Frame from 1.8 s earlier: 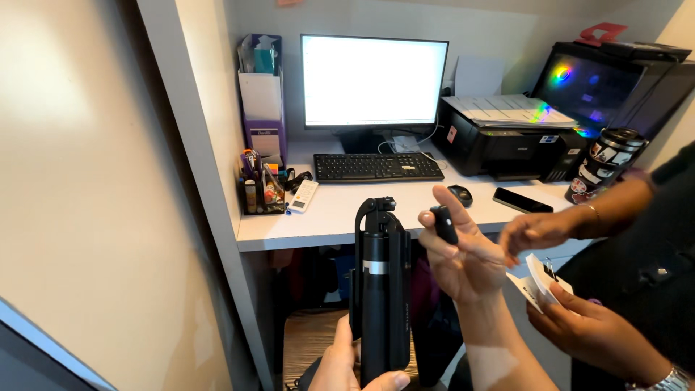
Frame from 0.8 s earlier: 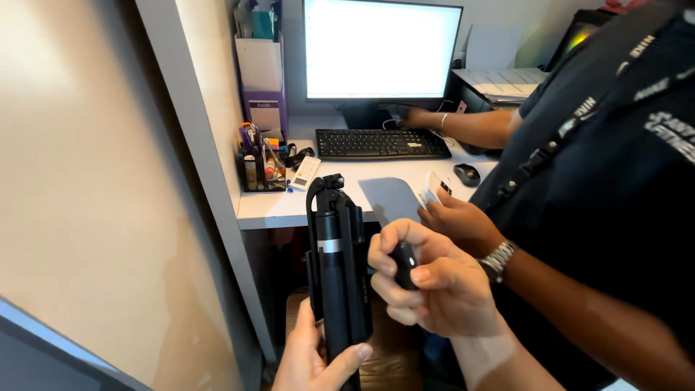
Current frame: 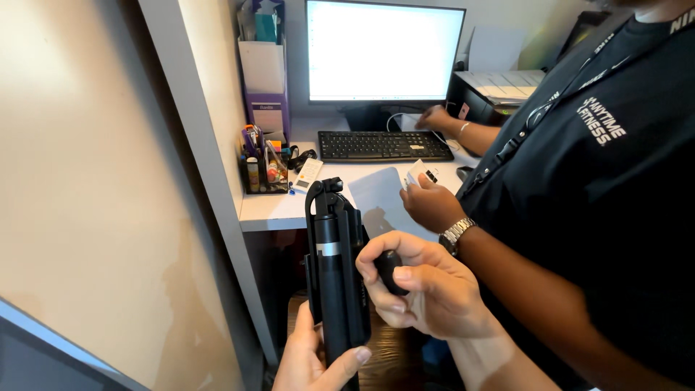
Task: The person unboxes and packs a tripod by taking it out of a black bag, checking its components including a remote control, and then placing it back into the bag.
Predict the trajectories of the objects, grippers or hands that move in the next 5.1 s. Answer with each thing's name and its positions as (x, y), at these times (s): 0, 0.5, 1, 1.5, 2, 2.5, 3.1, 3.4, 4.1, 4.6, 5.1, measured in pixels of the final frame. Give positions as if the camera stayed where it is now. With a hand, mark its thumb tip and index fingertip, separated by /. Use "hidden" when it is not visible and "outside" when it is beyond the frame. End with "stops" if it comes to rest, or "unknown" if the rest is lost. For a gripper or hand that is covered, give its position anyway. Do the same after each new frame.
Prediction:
small black remote control: (392, 272) (393, 274) (394, 284) (382, 275) (384, 278) (393, 272) (394, 275) (390, 271) (385, 273) (381, 280) (392, 249)
right hand: (404, 270)/(371, 261) (407, 268)/(367, 261) (420, 292)/(358, 256) (376, 301)/(362, 243) (379, 302)/(360, 247) (400, 273)/(372, 247) (402, 276)/(376, 256) (398, 279)/(368, 245) (391, 283)/(366, 237) (372, 285)/(374, 265) (397, 256)/(373, 229)

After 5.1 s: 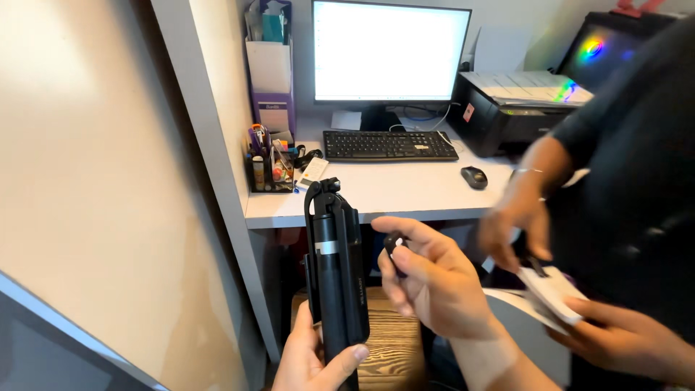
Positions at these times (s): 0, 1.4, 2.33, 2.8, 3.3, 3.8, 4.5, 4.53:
black folded tripod: (337, 279) (291, 245) (299, 245) (295, 248) (283, 248) (270, 244) stops
small black remote control: (396, 248) (358, 272) (348, 254) (347, 254) (339, 247) stops
black drawstring bag: hidden (339, 347) (331, 376) (331, 376) (336, 371) (327, 375) stops
left hand: (362, 347)/(340, 292) (337, 341)/(342, 280) (341, 332)/(339, 265) (342, 334)/(338, 267) (341, 328)/(331, 263) (328, 324)/(324, 257) stops
right hand: (400, 254)/(377, 227) (347, 289)/(351, 279) (352, 260)/(359, 259) (352, 261)/(352, 259) (349, 253)/(352, 242) (379, 235)/(371, 241) (371, 242)/(365, 244) (371, 243)/(367, 245)

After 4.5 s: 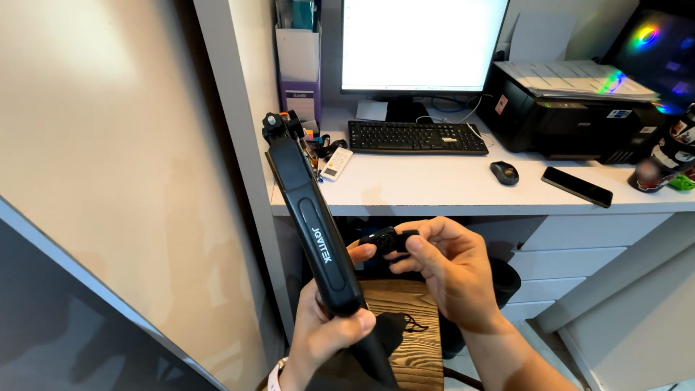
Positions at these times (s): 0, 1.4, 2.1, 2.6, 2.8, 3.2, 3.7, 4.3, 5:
black folded tripod: (316, 231) (318, 227) (294, 214) (294, 214) (293, 210) (333, 202) (351, 206) (355, 212) (346, 210)
small black remote control: (379, 241) (390, 245) (396, 249) (382, 254) (383, 263) (388, 281) (398, 285) (397, 289) (399, 299)
black drawstring bag: (356, 366) (348, 366) (348, 356) (373, 349) (356, 350) (315, 348) (323, 343) (323, 342) (323, 363)
silver coin battery: hidden (396, 249) (405, 248) (391, 259) (388, 270) (388, 291) (398, 294) (398, 299) (403, 309)
left hand: (363, 318)/(365, 251) (357, 322)/(374, 257) (366, 285)/(342, 227) (383, 272)/(350, 217) (372, 273)/(356, 218) (371, 280)/(376, 235) (384, 284)/(386, 243) (386, 287)/(389, 251) (384, 302)/(392, 245)
right hand: (417, 240)/(413, 241) (413, 239)/(406, 247) (417, 237)/(423, 258) (405, 253)/(402, 277) (402, 273)/(397, 298) (393, 313)/(398, 285) (400, 317)/(402, 289) (398, 324)/(411, 303) (403, 320)/(412, 297)

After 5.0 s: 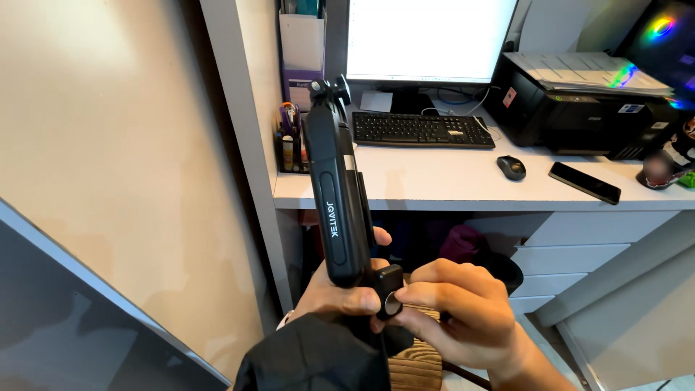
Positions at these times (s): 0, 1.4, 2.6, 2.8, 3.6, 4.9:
black folded tripod: (337, 201) (329, 208) (343, 213) (342, 213) (340, 207) (354, 199)
small black remote control: (390, 291) (396, 300) (400, 301) (399, 301) (404, 293) (417, 283)
black drawstring bag: (313, 356) (331, 374) (332, 375) (330, 374) (341, 367) (344, 355)
silver coin battery: (393, 302) (401, 312) (401, 316) (401, 316) (412, 303) (426, 294)
left hand: (374, 295)/(383, 237) (382, 316)/(383, 239) (385, 314)/(388, 248) (385, 313)/(388, 247) (393, 302)/(391, 240) (402, 288)/(402, 236)
right hand: (394, 312)/(403, 290) (401, 327)/(415, 318) (395, 334)/(407, 321) (395, 335)/(409, 318) (414, 319)/(426, 293) (432, 306)/(442, 282)

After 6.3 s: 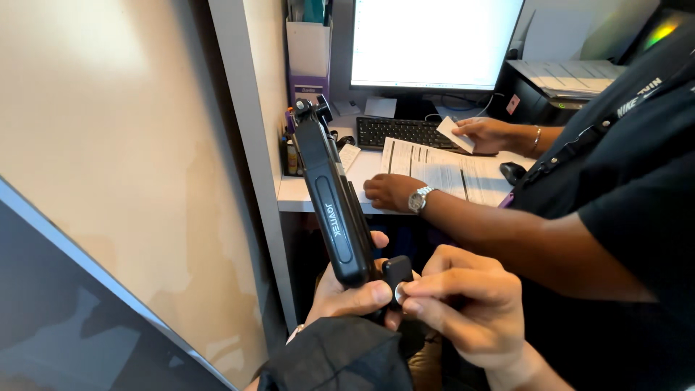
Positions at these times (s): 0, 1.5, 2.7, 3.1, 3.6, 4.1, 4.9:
black folded tripod: (333, 206) (344, 218) (320, 217) (321, 215) (313, 214) (327, 223) (349, 225)
small black remote control: (399, 279) (402, 283) (378, 266) (384, 268) (385, 266) (383, 271) (392, 276)
black drawstring bag: (335, 357) (330, 347) (302, 338) (317, 341) (348, 352) (324, 345) (317, 327)
silver coin battery: (402, 292) (400, 292) (380, 276) (385, 279) hidden hidden hidden
left hand: (382, 287)/(379, 240) (383, 280)/(390, 253) (359, 333)/(362, 298) (363, 290)/(362, 256) (374, 276)/(366, 239) (369, 281)/(373, 249) (372, 285)/(387, 293)
right hand: (411, 302)/(409, 289) (406, 295)/(395, 273) (418, 293)/(419, 281) (409, 285)/(411, 239) (397, 275)/(405, 240) (393, 283)/(388, 257) (392, 305)/(397, 282)

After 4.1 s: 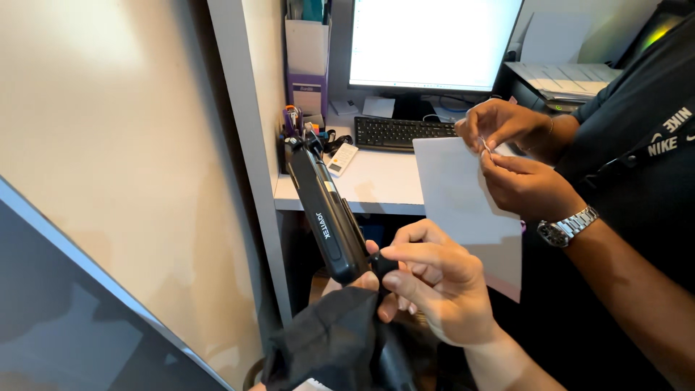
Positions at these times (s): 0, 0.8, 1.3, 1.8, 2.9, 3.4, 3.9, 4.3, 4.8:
black folded tripod: (328, 219) (350, 222) (341, 219) (333, 217) (347, 229) (364, 233) (369, 235) (371, 237) (368, 224)
small black remote control: (383, 268) (392, 273) (395, 257) (387, 267) (410, 200) (376, 180) (382, 189) (383, 203) (396, 205)
black drawstring bag: (324, 341) (316, 323) (318, 321) (320, 320) (348, 345) (365, 349) (366, 351) (367, 352) (293, 311)
left hand: (369, 279)/(374, 246) (372, 282)/(387, 290) unknown
right hand: (393, 281)/(388, 255) (392, 303)/(396, 280) (391, 287)/(396, 265) (398, 282)/(385, 236) (419, 210)/(409, 190) (385, 187)/(380, 156) (387, 198)/(383, 163) (387, 213)/(382, 181) (361, 258)/(380, 184)

